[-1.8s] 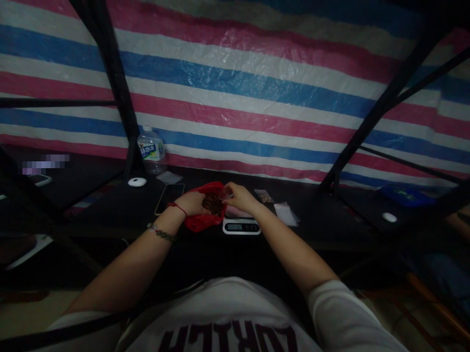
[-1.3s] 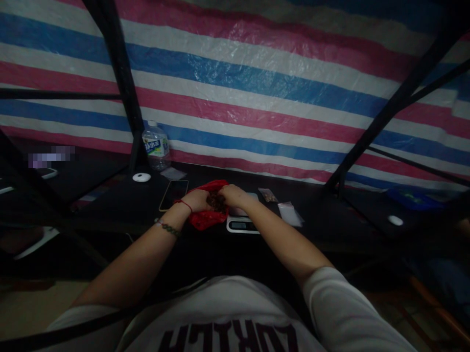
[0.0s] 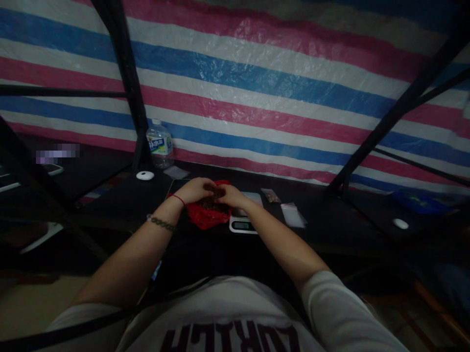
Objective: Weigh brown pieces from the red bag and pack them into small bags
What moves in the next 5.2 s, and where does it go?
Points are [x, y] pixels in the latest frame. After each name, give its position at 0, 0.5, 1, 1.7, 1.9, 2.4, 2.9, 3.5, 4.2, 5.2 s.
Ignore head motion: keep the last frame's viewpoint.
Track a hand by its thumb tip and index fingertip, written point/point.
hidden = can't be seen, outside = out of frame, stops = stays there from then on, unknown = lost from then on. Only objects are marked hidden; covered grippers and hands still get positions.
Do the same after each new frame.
small clear measuring cup: [220, 193] [220, 192] [221, 193] [224, 194] [230, 193] [250, 200] stops
small clear zip bag: [292, 214] [292, 214] [292, 214] [292, 214] [292, 214] [292, 214] [292, 214] [292, 214] [282, 201] [264, 210]
left hand: [213, 194]/[218, 189] [214, 192]/[220, 187] [217, 197]/[218, 192] [215, 189]/[214, 189] [213, 192]/[213, 192] [218, 208]/[219, 202] [218, 207]/[219, 202] [217, 199]/[217, 199] [239, 196]/[240, 192] [255, 207]/[250, 214]
right hand: [215, 202]/[212, 192] [213, 202]/[210, 189] [215, 202]/[213, 191] [220, 202]/[218, 192] [225, 200]/[224, 190] [249, 205]/[250, 189] [284, 211]/[289, 208] [289, 214]/[287, 210] [283, 196]/[276, 191] [249, 213]/[246, 214]

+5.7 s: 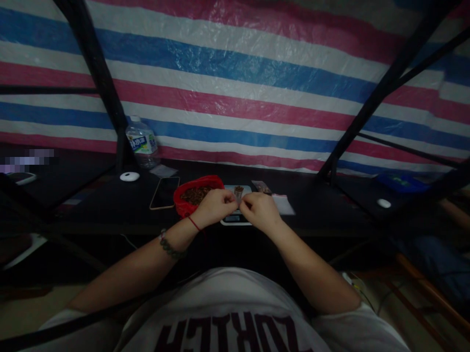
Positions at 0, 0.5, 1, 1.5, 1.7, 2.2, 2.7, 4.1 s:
small clear measuring cup: [239, 193] [239, 193] [239, 193] [239, 193] [238, 192] [217, 190] [213, 191] hidden
small clear zip bag: [239, 201] [237, 201] [234, 205] [217, 187] [201, 177] [186, 173] [187, 176] [232, 205]
left hand: [236, 204]/[232, 210] [237, 204]/[231, 212] [240, 214]/[244, 190] [226, 195]/[225, 179] [212, 182]/[208, 170] [200, 178]/[195, 172] [200, 181]/[195, 176] [240, 210]/[244, 193]
right hand: [244, 201]/[246, 208] [241, 204]/[233, 204] [239, 208]/[230, 202] [245, 188]/[244, 178] [239, 194]/[239, 184] [216, 196]/[213, 186] [212, 197]/[209, 186] [235, 203]/[232, 207]

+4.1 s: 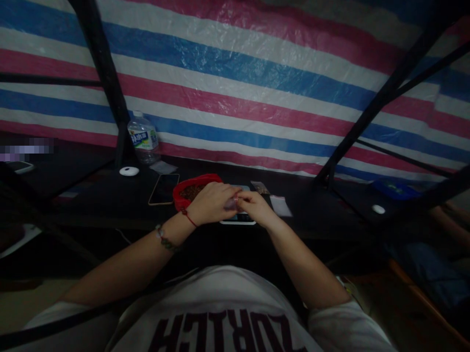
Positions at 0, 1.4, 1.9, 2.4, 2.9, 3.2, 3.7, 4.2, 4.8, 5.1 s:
small clear zip bag: [233, 202] [221, 189] [223, 191] [220, 188] [219, 187] stops
left hand: [239, 209]/[243, 192] [230, 195]/[227, 186] [232, 198]/[229, 188] [229, 194]/[227, 186] [227, 193]/[226, 184] [228, 193]/[226, 184] [227, 194]/[226, 184] [227, 194]/[226, 185] [223, 191]/[223, 180] [225, 192]/[224, 180]
right hand: [234, 202]/[231, 206] [239, 190]/[240, 184] [242, 191]/[244, 182] [242, 195]/[244, 187] [260, 182]/[262, 173] [263, 181]/[263, 174] [263, 182]/[262, 176] [262, 183]/[260, 179] [261, 183]/[258, 181] [242, 197]/[245, 187]

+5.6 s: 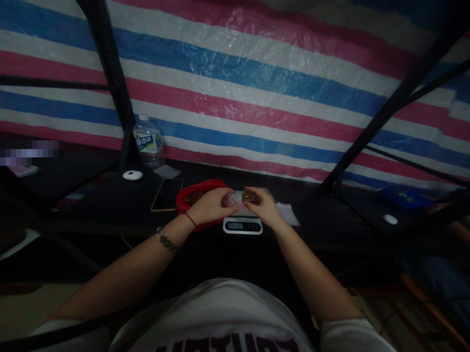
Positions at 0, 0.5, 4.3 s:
small clear zip bag: [231, 199] [234, 203] [196, 167]
left hand: [238, 208]/[236, 197] [244, 214]/[243, 197] [207, 170]/[207, 165]
right hand: [245, 203]/[245, 189] [245, 207]/[241, 195] [210, 208]/[205, 209]

